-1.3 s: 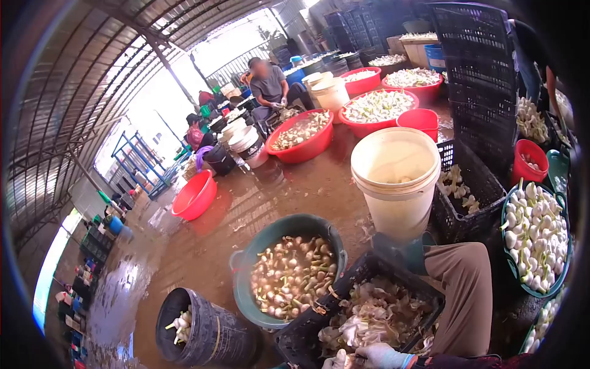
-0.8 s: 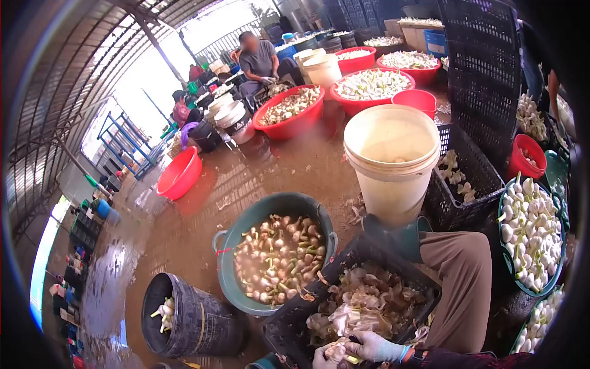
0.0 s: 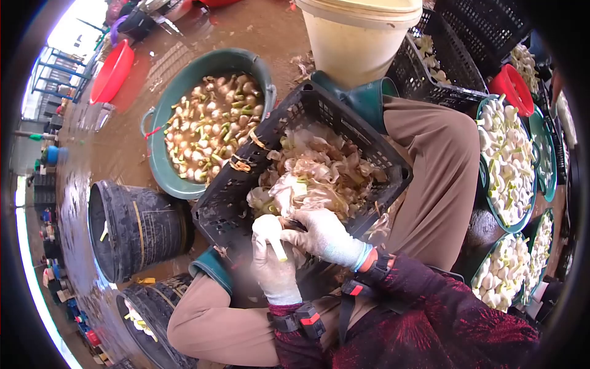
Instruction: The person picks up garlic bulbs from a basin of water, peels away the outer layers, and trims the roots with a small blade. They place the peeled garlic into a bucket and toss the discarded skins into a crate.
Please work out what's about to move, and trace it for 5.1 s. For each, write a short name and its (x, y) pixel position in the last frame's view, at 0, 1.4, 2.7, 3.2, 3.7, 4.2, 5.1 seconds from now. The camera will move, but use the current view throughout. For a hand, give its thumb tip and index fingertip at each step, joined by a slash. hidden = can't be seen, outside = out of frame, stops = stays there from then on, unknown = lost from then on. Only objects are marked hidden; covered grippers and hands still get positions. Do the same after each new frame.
small black-handled knife: (291, 223) (315, 202) hidden hidden (303, 216) (307, 212) (312, 205)
garlic bulb: (268, 230) (111, 228) hidden hidden hidden hidden hidden
garlic bulb: hidden hidden (256, 196) (272, 242) (284, 238) (270, 243) (283, 229)
left hand: (255, 240)/(263, 223) (116, 246)/(119, 234) (230, 183)/(257, 187) (252, 230)/(272, 236) (276, 234)/(280, 222) (261, 245)/(261, 226) (284, 234)/(278, 223)
right hand: (283, 237)/(290, 225) (307, 209)/(307, 201) (294, 206)/(288, 188) (294, 242)/(292, 231) (296, 230)/(293, 225) (318, 202)/(321, 195) (306, 205)/(312, 200)

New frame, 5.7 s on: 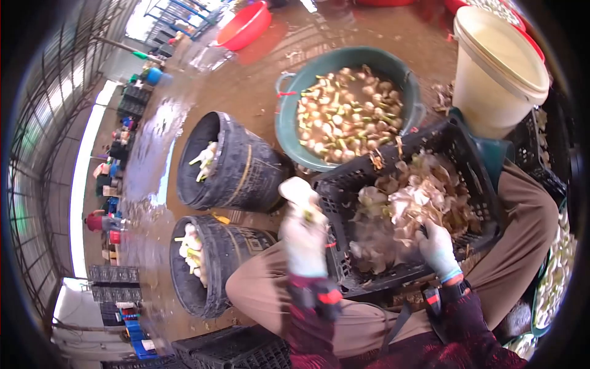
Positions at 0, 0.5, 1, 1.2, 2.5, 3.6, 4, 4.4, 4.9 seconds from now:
small black-handled knife: (423, 231) hidden hidden hidden hidden (415, 234) (415, 227) (412, 229) (423, 215)
garlic bulb: hidden hidden (380, 99) (391, 106) (380, 242) (388, 232) (401, 228) (400, 230) (391, 232)
left hand: (289, 202)/(300, 194) (346, 91)/(345, 88) (381, 97)/(379, 100) (392, 107)/(386, 102) (374, 234)/(379, 238) (375, 234)/(379, 216) (394, 232)/(393, 217) (397, 231)/(389, 220) (386, 231)/(385, 221)

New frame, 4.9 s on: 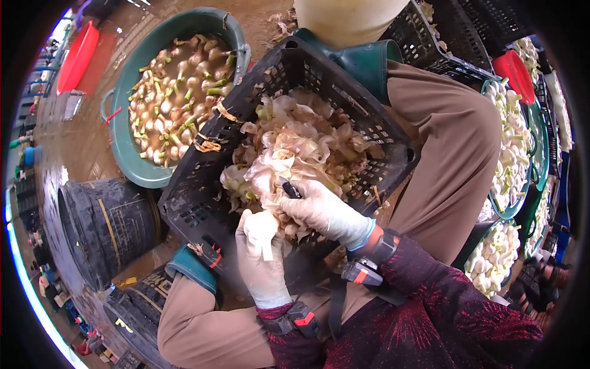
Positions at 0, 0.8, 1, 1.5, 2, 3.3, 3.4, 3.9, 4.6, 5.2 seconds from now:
small black-handled knife: (289, 189) (296, 179) (303, 180) (284, 197) (293, 207) hidden hidden hidden hidden (296, 208)
garlic bulb: (262, 227) (269, 217) (264, 228) (253, 226) (107, 258) hidden hidden hidden hidden hidden
garlic bulb: hidden hidden hidden hidden hidden (227, 194) (248, 233) (263, 255) (266, 256) (278, 244)
left hand: (252, 234)/(250, 215) (254, 231)/(253, 207) (257, 233)/(250, 207) (240, 243)/(248, 209) (106, 275)/(106, 254) (199, 174)/(229, 180) (205, 208)/(252, 222) (238, 227)/(261, 249) (254, 223)/(272, 243) (278, 250)/(256, 219)
right hand: (279, 204)/(274, 204) (285, 199)/(281, 188) (290, 197)/(283, 197) (272, 210)/(274, 193) (278, 220)/(283, 213) (285, 206)/(272, 179) (285, 229)/(268, 206) (283, 251)/(268, 234) (284, 257)/(278, 241) (280, 229)/(277, 223)

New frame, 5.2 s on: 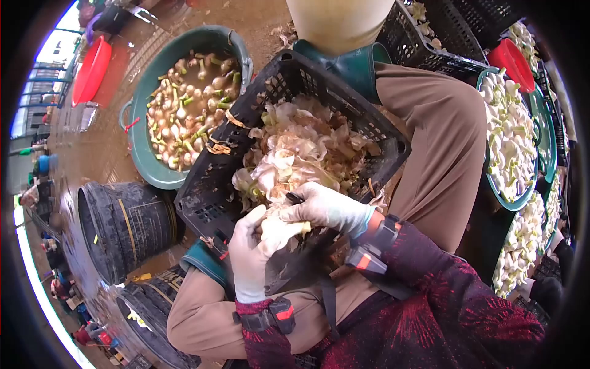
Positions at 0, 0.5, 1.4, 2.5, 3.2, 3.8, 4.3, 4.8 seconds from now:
small black-handled knife: (293, 198) (297, 184) hidden (289, 198) (282, 223) stops
garlic bulb: (277, 231) (272, 235) (259, 231) (270, 227) (268, 228) (268, 226) (265, 229) (263, 235)
left hand: (276, 234)/(259, 210) (260, 245)/(263, 224) (242, 237)/(245, 217) (259, 230)/(256, 218) (265, 229)/(260, 217) (265, 228)/(261, 216) (258, 232)/(261, 218) (242, 234)/(257, 216)
right hand: (278, 216)/(278, 212) (282, 193)/(282, 188) (281, 209)/(285, 190) (283, 212)/(282, 202) (282, 231)/(283, 219) (285, 227)/(287, 216) (278, 224)/(286, 217) (274, 230)/(282, 216)

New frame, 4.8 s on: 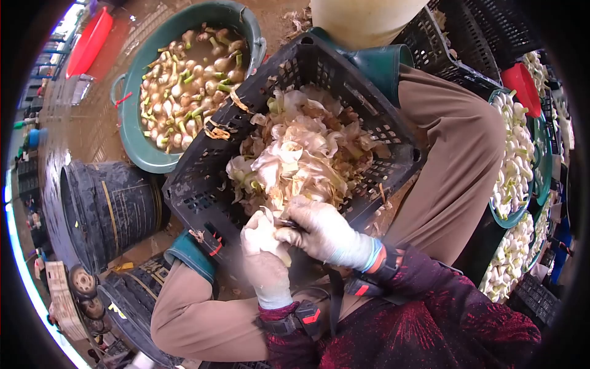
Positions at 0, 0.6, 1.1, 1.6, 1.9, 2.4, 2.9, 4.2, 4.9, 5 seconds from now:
small black-handled knife: (289, 224) (307, 189) hidden hidden hidden hidden hidden hidden (326, 162) (317, 172)
garlic bulb: (264, 235) (265, 240) (61, 230) hidden hidden hidden hidden hidden hidden hidden
garlic bulb: hidden hidden hidden (223, 66) (209, 64) (249, 230) (254, 244) (272, 241) (261, 239) (256, 242)
left hand: (240, 234)/(257, 212) (232, 234)/(257, 217) (67, 239)/(75, 215) (223, 70)/(218, 57) (214, 67)/(210, 58) (215, 216)/(250, 218) (230, 226)/(256, 233) (257, 219)/(271, 228) (250, 249)/(246, 217) (244, 255)/(238, 221)
right hand: (279, 232)/(288, 217) (286, 199)/(298, 194) (288, 218)/(289, 207) (294, 185)/(300, 186) (298, 181)/(303, 178) (282, 237)/(258, 210) (285, 249)/(271, 235) (286, 232)/(291, 224) (305, 180)/(298, 172) (308, 195)/(305, 179)

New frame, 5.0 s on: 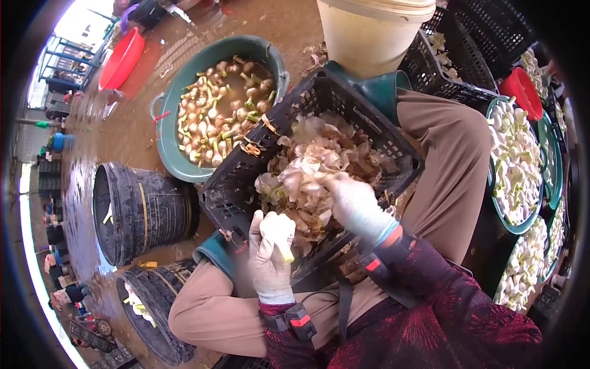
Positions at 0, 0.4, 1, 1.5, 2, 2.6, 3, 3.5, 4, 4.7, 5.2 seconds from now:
small black-handled knife: (330, 178) (304, 211) (334, 161) hidden hidden hidden hidden hidden hidden (310, 208) hidden
garlic bulb: (278, 230) (289, 218) (281, 217) (164, 219) hidden hidden hidden hidden hidden hidden hidden
garlic bulb: hidden hidden hidden hidden hidden (222, 113) (281, 215) (286, 229) (284, 225) (290, 223) (279, 224)
left hand: (267, 238)/(264, 213) (287, 225)/(273, 209) (276, 225)/(282, 217) (162, 231)/(169, 217) (192, 115)/(190, 113) (209, 108)/(224, 112) (258, 206)/(277, 221) (263, 217)/(280, 235) (271, 218)/(282, 222) (291, 225)/(284, 209) (270, 230)/(266, 213)
right hand: (323, 197)/(321, 184) (299, 219)/(306, 207) (324, 174)/(318, 174) (310, 207)/(316, 201) (306, 206)/(306, 200) (309, 179)/(307, 167) (304, 221)/(289, 202) (305, 224)/(305, 214) (302, 231)/(301, 221) (298, 215)/(298, 211) (304, 219)/(308, 200)

